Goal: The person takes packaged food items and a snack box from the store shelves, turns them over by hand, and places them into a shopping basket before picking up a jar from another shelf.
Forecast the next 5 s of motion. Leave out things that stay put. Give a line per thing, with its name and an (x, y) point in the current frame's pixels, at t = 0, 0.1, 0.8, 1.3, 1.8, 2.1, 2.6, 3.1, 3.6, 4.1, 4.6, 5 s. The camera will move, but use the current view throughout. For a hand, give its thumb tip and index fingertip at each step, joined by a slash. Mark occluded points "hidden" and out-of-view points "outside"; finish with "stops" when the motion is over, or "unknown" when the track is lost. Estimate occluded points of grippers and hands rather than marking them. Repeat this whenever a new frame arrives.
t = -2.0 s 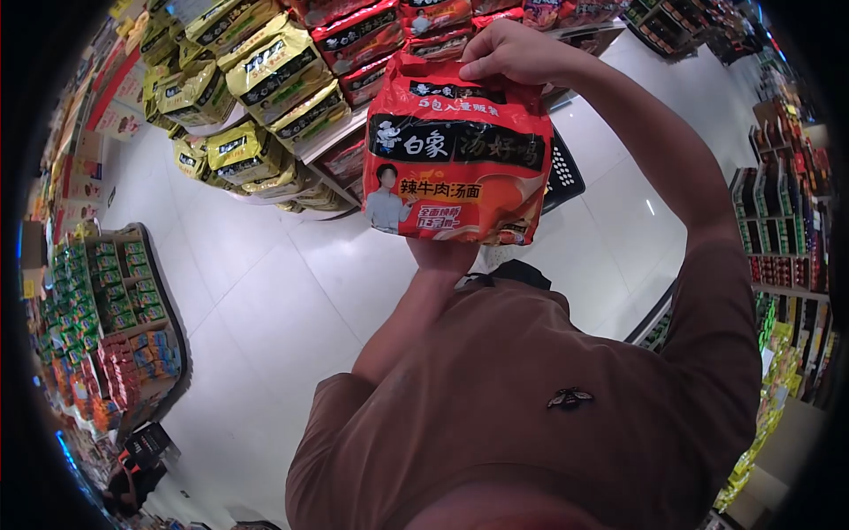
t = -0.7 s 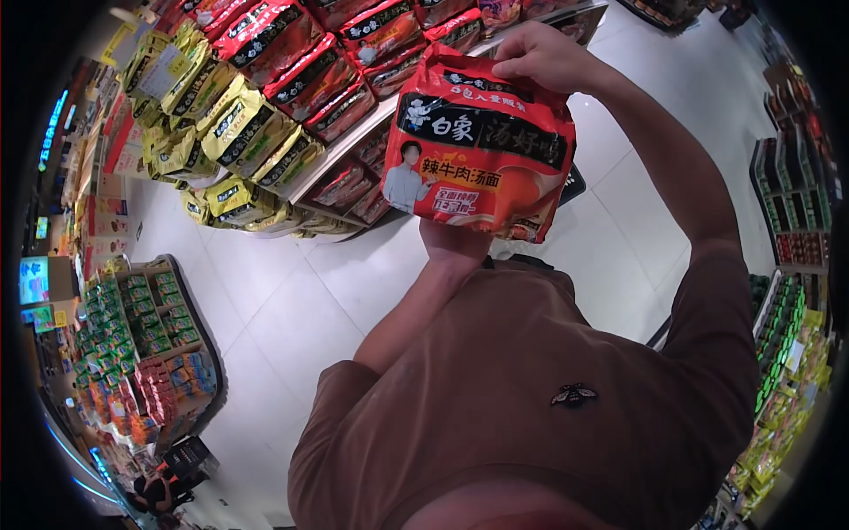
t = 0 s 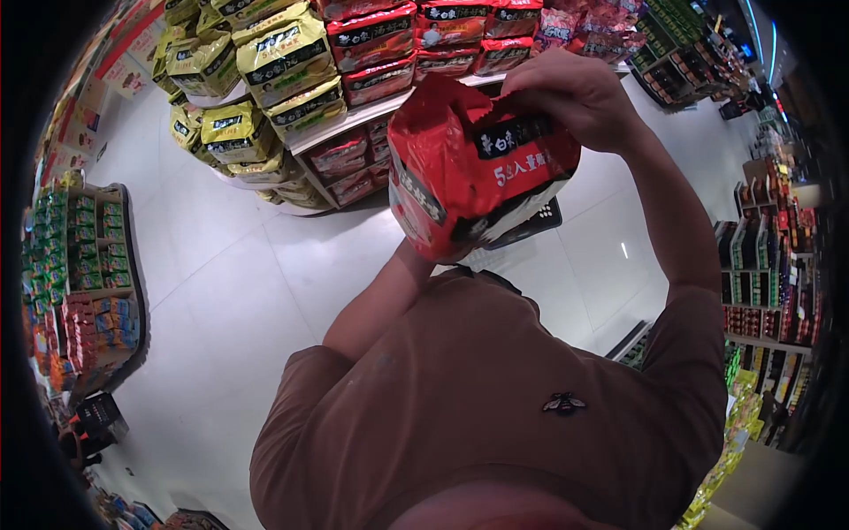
red instant noodle multipack: (480, 166) (471, 182) (471, 167) (493, 165) (564, 132) (592, 141) (603, 164) (581, 171) (577, 176) (591, 183) stops
left hand: (430, 164)/(479, 150) (421, 153)/(475, 140) (394, 180)/(454, 164) (421, 178)/(472, 165) (512, 159)/(528, 136) (583, 181)/(562, 145) (594, 199)/(549, 153) (588, 203)/(533, 164) (606, 208)/(547, 172) (595, 212)/(553, 181) (584, 203)/(549, 184) (575, 201)/(553, 187)
right hand: (528, 97)/(517, 91) (524, 103)/(510, 98) (489, 71)/(472, 50) (516, 85)/(499, 76) (630, 122)/(602, 97) (615, 177)/(612, 154) (627, 183)/(616, 167) (592, 180)/(572, 170) (584, 184)/(563, 178) (607, 188)/(592, 180) (614, 187)/(605, 178) (618, 190)/(608, 179)

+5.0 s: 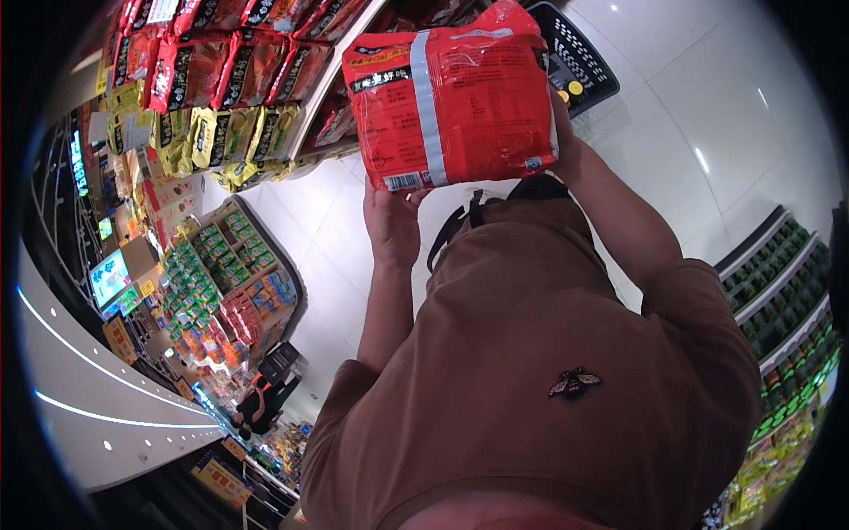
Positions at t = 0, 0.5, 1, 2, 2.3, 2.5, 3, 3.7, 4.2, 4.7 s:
red instant noodle multipack: (451, 103) (456, 102) (457, 105) (481, 113) (475, 114) (470, 114) (462, 114) (445, 106) (357, 161) (328, 194)
left hand: (374, 188)/(387, 153) (371, 186)/(389, 153) (372, 193)/(389, 155) (430, 221)/(387, 151) (417, 228)/(384, 151) (408, 228)/(383, 149) (403, 227)/(382, 147) (412, 223)/(370, 144) (311, 240)/(337, 188) (292, 216)/(313, 187)

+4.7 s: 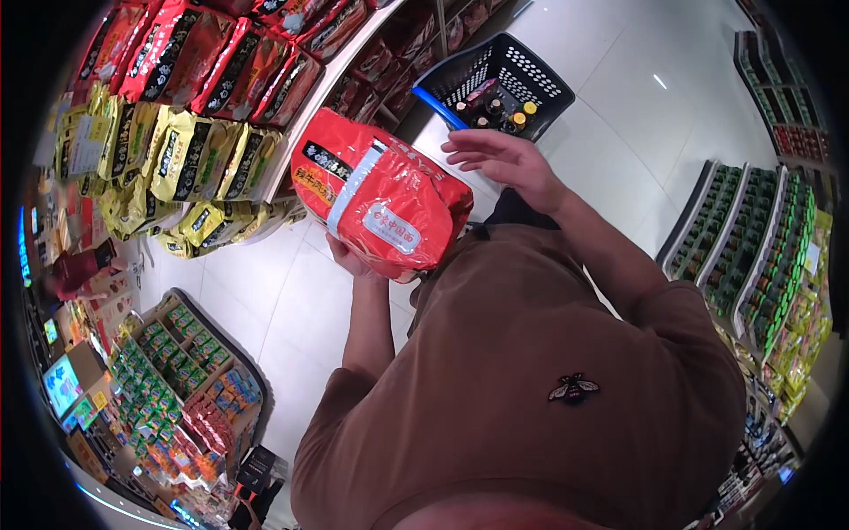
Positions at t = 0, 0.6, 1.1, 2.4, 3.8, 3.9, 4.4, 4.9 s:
red instant noodle multipack: (378, 195) (494, 102) (563, 43) (505, 106) (496, 160) stops
black shopping basket with blue handle: (495, 95) (495, 95) (495, 95) (492, 84) (491, 113) (488, 115) (477, 121) (450, 142)
left hand: (322, 233)/(346, 195) (428, 113)/(444, 98) (453, 71)/(416, 55) (436, 87)/(411, 79) (432, 355)/(434, 354) (437, 368)/(439, 366) (419, 357)/(420, 352) (368, 353)/(372, 348)
right hand: (483, 166)/(454, 136) (544, 67)/(562, 71) (568, 38)/(579, 40) (510, 98)/(511, 99) (453, 142)/(460, 141) (452, 143)/(459, 141) (446, 159)/(454, 157) (415, 195)/(426, 194)

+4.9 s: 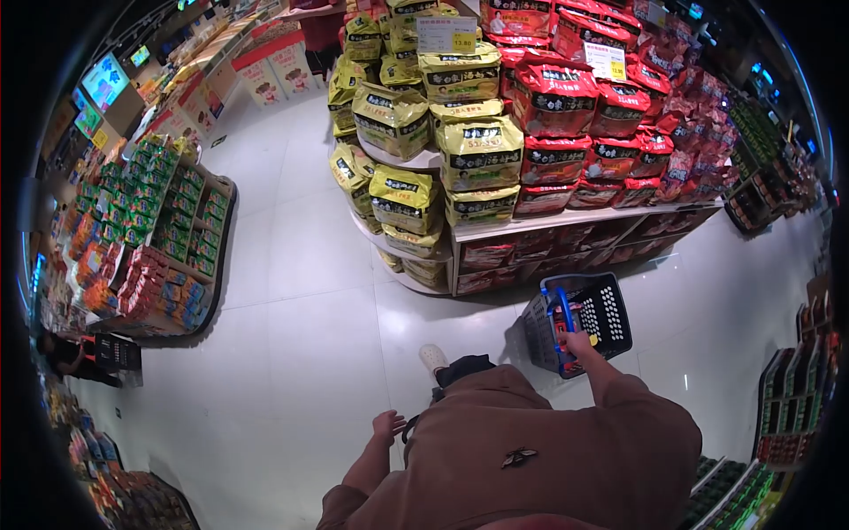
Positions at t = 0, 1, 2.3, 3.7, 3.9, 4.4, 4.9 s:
black shopping basket with blue handle: (577, 323) (503, 321) (411, 333) (325, 269) (317, 265) (282, 228) (289, 214)
left hand: (394, 411)/(397, 410) (306, 334)/(311, 337) (247, 298)/(252, 300) (245, 185)/(249, 188) (240, 174)/(245, 177) (231, 186)/(234, 190) (249, 145)/(252, 149)
right hand: (558, 335)/(561, 341) (480, 351)/(485, 355) (371, 358)/(376, 358) (288, 271)/(289, 276) (283, 265)/(284, 268) (262, 220)/(260, 223) (268, 208)/(269, 210)

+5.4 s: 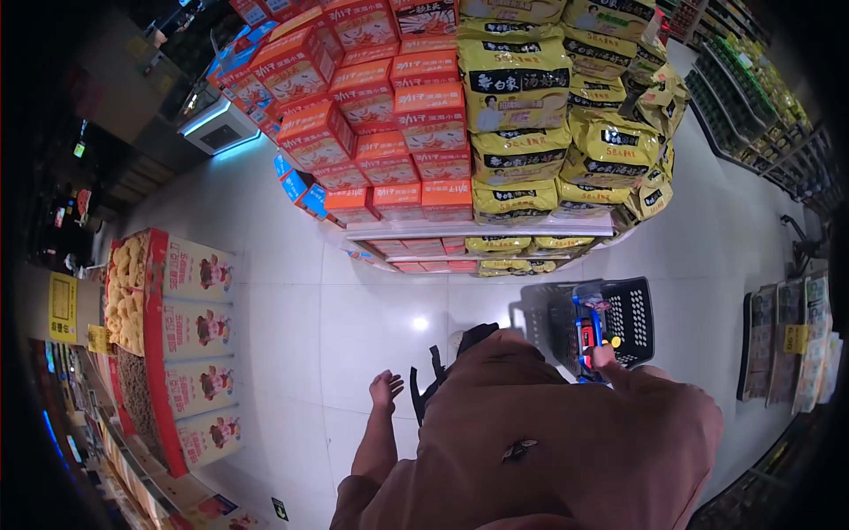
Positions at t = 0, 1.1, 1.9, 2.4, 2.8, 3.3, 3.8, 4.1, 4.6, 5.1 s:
black shopping basket with blue handle: (600, 326) (496, 343) (401, 338) (361, 323) (330, 328) (283, 347) (270, 352) (266, 349) (253, 340) (242, 319)
left hand: (389, 373)/(392, 372) (296, 380)/(301, 378) (263, 350)/(269, 348) (239, 299)/(244, 300) (226, 296)/(232, 296) (219, 311)/(223, 313) (213, 325)/(217, 327) (211, 338)/(216, 340) (213, 341)/(217, 343) (193, 313)/(198, 314)
right hand: (589, 355)/(583, 351) (489, 360)/(488, 362) (387, 361)/(389, 365) (339, 343)/(342, 348) (308, 335)/(309, 342) (263, 334)/(267, 342) (251, 336)/(260, 343) (252, 336)/(258, 341) (245, 334)/(250, 339) (236, 323)/(239, 328)

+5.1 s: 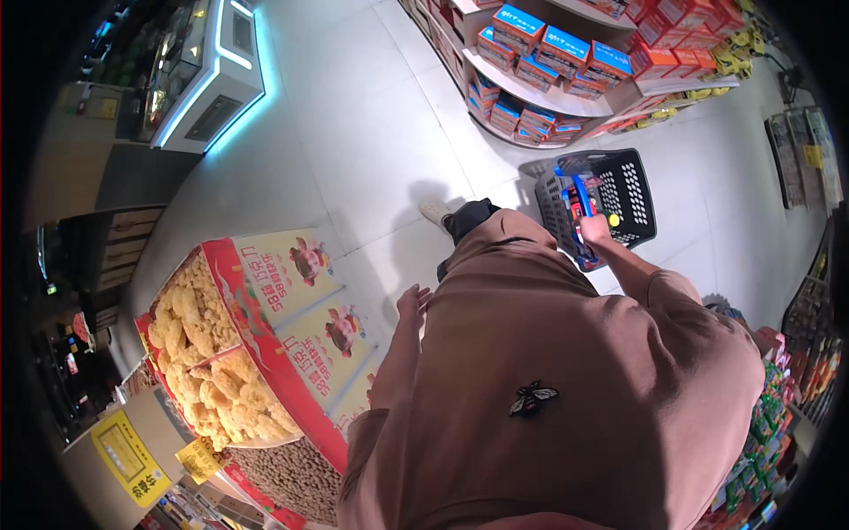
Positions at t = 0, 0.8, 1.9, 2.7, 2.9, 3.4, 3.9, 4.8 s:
black shopping basket with blue handle: (596, 205) (497, 155) (338, 133) (331, 82) (328, 74) (308, 58) (284, 38) (274, 28)
left hand: (417, 285)/(418, 285) (302, 185)/(307, 188) (246, 170)/(251, 172) (247, 93)/(251, 97) (249, 58)/(253, 62) (247, 57)/(251, 60) (245, 33)/(247, 36) (246, 24)/(248, 27)
right hand: (577, 221)/(580, 227) (501, 180)/(501, 186) (366, 137)/(363, 145) (345, 98)/(342, 104) (340, 89)/(337, 95) (319, 71)/(319, 75) (304, 46)/(303, 49) (290, 33)/(290, 39)

